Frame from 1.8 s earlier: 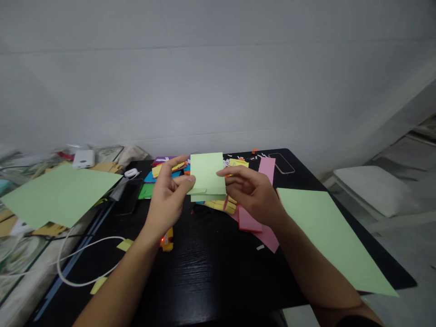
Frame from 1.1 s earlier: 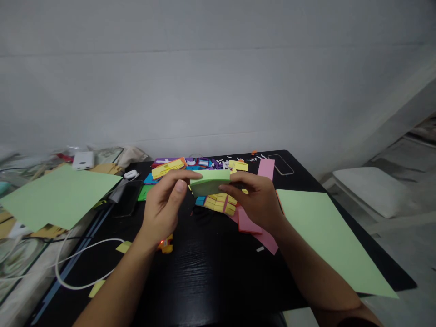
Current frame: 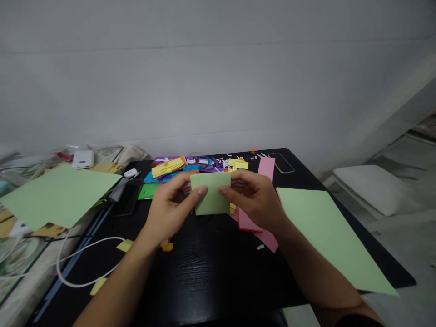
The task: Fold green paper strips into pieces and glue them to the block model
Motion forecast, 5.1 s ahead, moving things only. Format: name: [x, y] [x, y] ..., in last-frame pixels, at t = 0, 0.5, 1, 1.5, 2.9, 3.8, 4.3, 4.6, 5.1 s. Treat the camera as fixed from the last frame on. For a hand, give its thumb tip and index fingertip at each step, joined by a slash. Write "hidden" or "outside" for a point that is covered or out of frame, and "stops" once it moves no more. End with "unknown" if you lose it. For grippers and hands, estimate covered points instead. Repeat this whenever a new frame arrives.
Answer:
folded light green paper strip: [211, 193] [215, 201] [215, 195] [212, 199] [213, 211] [211, 210] stops
left hand: [205, 188]/[208, 183] [197, 187]/[209, 184] [197, 199]/[214, 188] [206, 194]/[208, 187] [209, 194]/[208, 195] [206, 191]/[207, 197] stops
right hand: [216, 192]/[220, 186] [230, 182]/[221, 184] [216, 193]/[218, 179] [215, 194]/[216, 185] [215, 194]/[215, 195] [222, 184]/[222, 196] [222, 183]/[220, 197] [219, 200]/[212, 185] [224, 186]/[212, 185]

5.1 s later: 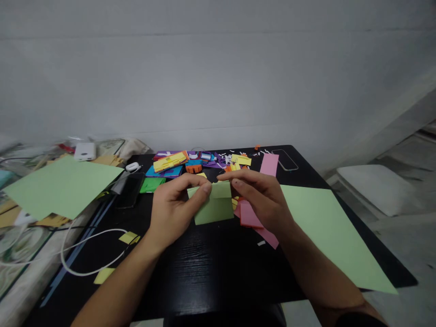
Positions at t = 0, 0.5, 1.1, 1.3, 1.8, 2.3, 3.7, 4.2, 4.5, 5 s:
folded light green paper strip: [213, 203] [214, 204] [219, 201] [220, 200] [222, 196] [218, 198] stops
left hand: [207, 184]/[209, 190] [209, 186]/[212, 192] [210, 188]/[208, 187] [211, 187]/[209, 185] [204, 187]/[210, 175] [203, 186]/[209, 180] [209, 183]/[208, 180] [202, 182]/[207, 173] [202, 183]/[206, 178] [202, 185]/[203, 183]
right hand: [229, 181]/[217, 179] [225, 180]/[221, 192] [224, 185]/[225, 189] [224, 185]/[224, 188] [229, 179]/[229, 182] [225, 184]/[224, 186] [226, 183]/[222, 184] [228, 179]/[228, 181] [226, 181]/[226, 183] [225, 182]/[224, 184]

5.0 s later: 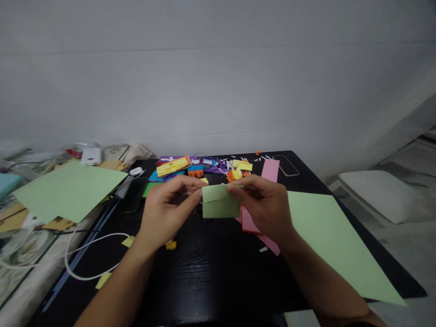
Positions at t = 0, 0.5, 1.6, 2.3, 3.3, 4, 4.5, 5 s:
folded light green paper strip: [221, 202] [220, 201] [219, 204] [220, 210] [200, 196] [211, 194] [212, 197] [215, 199]
left hand: [205, 190]/[206, 188] [204, 188]/[205, 187] [211, 191]/[212, 192] [215, 193]/[216, 196] [188, 179]/[188, 185] [201, 175]/[198, 184] [201, 174]/[202, 185] [207, 182]/[204, 183]
right hand: [227, 187]/[226, 189] [226, 187]/[226, 188] [225, 192]/[224, 192] [222, 194]/[222, 198] [239, 183]/[240, 190] [222, 191]/[227, 178] [225, 185]/[222, 182] [228, 182]/[229, 172]

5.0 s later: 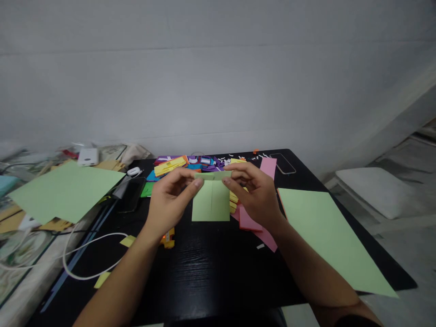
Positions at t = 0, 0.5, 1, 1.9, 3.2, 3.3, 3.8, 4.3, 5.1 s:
folded light green paper strip: [211, 197] [214, 197] [214, 189] [213, 197] [214, 206] [214, 204] [215, 205] [216, 198] [220, 205]
left hand: [203, 181]/[200, 181] [205, 185]/[206, 178] [207, 188]/[208, 180] [205, 185]/[202, 184] [209, 190]/[210, 193] [210, 191]/[211, 193] [210, 191]/[211, 192] [206, 187]/[205, 187] [213, 193]/[210, 194]
right hand: [224, 180]/[225, 171] [218, 189]/[219, 177] [219, 186]/[219, 178] [222, 187]/[226, 175] [224, 188]/[218, 187] [219, 194]/[218, 188] [219, 190]/[219, 186] [224, 188]/[226, 188] [216, 192]/[216, 191]

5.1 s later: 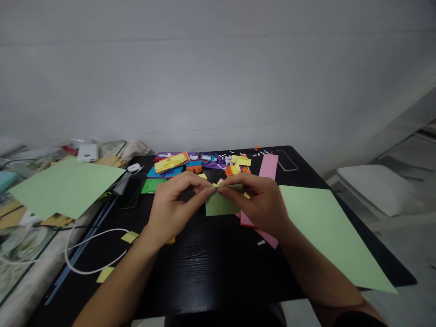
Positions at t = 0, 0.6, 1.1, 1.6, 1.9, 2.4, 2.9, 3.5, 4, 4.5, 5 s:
folded light green paper strip: [222, 202] [227, 201] [223, 206] [220, 208] [222, 208] [220, 205] [221, 203] [214, 197] [216, 178] [217, 202] [218, 205]
left hand: [214, 189]/[212, 190] [203, 184]/[209, 180] [211, 192]/[212, 183] [208, 188]/[212, 186] [206, 191]/[211, 190] [211, 190]/[212, 184] [209, 187]/[208, 189] [208, 183]/[207, 185] [211, 202]/[225, 198] [199, 175]/[197, 166] [206, 179]/[200, 169]
right hand: [218, 189]/[218, 188] [222, 184]/[223, 184] [218, 188]/[219, 184] [213, 194]/[217, 188] [216, 194]/[219, 190] [218, 190]/[219, 188] [217, 190]/[218, 188] [221, 185]/[218, 185] [222, 177]/[224, 157] [223, 182]/[222, 167] [223, 178]/[228, 163]

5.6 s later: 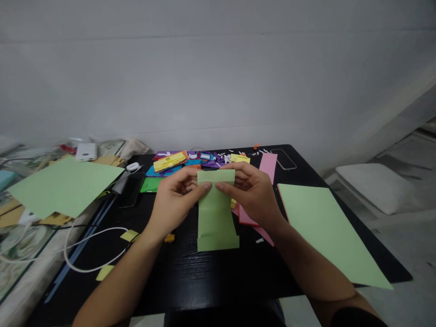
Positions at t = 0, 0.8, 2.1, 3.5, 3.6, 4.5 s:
folded light green paper strip: [217, 210] [219, 218] [214, 215] [227, 214] [221, 216] [219, 217]
right hand: [215, 187]/[221, 171] [214, 185]/[217, 181] [217, 187]/[216, 183] [219, 181]/[221, 180] [216, 183]/[218, 184] [216, 187]/[216, 185]

